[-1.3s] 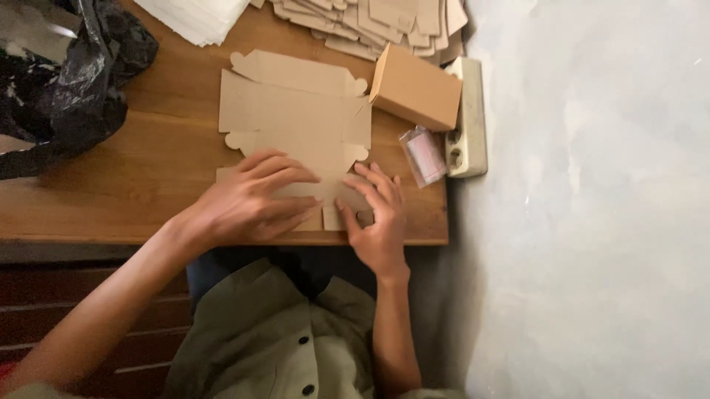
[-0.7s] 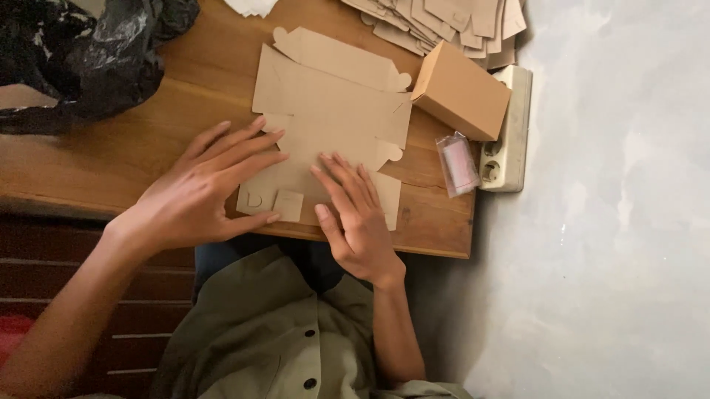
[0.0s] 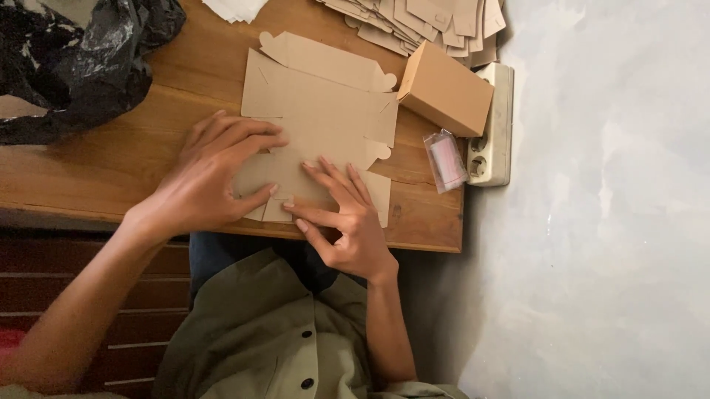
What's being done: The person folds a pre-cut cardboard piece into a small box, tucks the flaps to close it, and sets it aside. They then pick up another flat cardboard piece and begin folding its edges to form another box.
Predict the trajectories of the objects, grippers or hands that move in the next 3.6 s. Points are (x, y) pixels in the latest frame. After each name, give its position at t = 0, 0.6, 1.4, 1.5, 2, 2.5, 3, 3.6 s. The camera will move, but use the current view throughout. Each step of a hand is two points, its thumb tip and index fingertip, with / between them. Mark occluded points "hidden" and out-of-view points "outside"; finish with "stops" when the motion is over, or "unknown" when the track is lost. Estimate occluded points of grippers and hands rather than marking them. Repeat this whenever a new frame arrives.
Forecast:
left hand: (273, 188)/(284, 143) (269, 214)/(292, 155) (272, 212)/(295, 154) (274, 208)/(294, 150) (272, 224)/(296, 162) (272, 205)/(292, 162) (272, 205)/(292, 167) (286, 243)/(284, 188)
right hand: (299, 219)/(285, 209) (299, 218)/(284, 207) (300, 219)/(285, 208) (300, 218)/(285, 208) (302, 220)/(286, 209) (332, 221)/(327, 197) (372, 217)/(376, 191) (382, 227)/(377, 206)

